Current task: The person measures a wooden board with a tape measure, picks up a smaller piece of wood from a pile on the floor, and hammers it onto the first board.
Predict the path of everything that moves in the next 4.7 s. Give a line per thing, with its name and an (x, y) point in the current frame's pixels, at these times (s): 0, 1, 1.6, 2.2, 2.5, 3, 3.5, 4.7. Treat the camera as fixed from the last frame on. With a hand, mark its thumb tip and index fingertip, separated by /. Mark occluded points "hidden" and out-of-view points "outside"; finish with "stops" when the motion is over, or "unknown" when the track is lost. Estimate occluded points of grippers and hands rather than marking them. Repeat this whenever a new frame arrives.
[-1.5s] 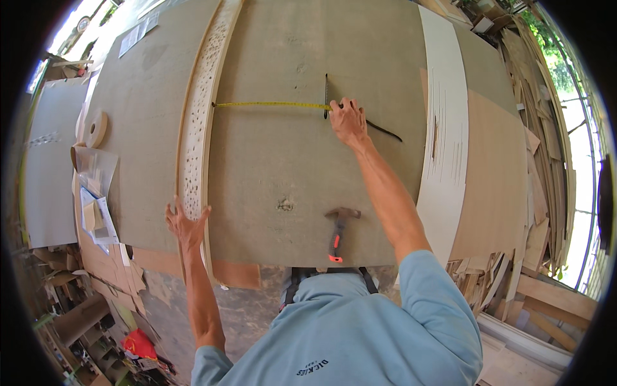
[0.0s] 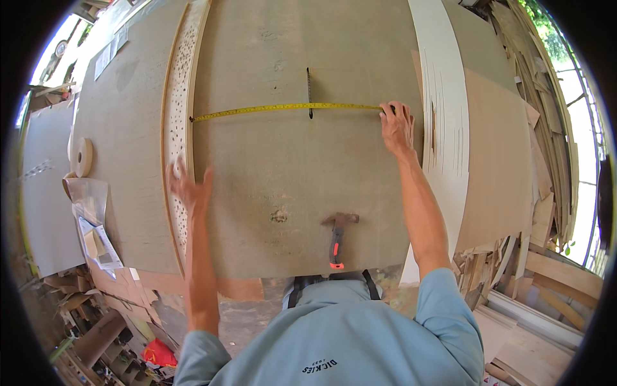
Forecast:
yellow tape measure: (389, 111) (381, 106) (372, 105) (370, 106) (370, 107) (370, 109) (369, 109) (354, 109)
long wooden board with speckled white face: (178, 118) (172, 123) (166, 126) (164, 127) (165, 127) (164, 126) (163, 126) (155, 127)
left hand: (207, 172)/(178, 156) (201, 254)/(167, 248) (193, 253)/(161, 248) (193, 253)/(160, 248) (192, 254)/(160, 248) (192, 254)/(160, 248) (191, 255)/(159, 248) (181, 255)/(152, 247)
right hand: (383, 116)/(383, 107) (375, 112)/(375, 103) (365, 111)/(366, 102) (364, 111)/(364, 103) (364, 112)/(365, 104) (363, 114)/(365, 105) (362, 113)/(362, 103) (352, 114)/(348, 104)

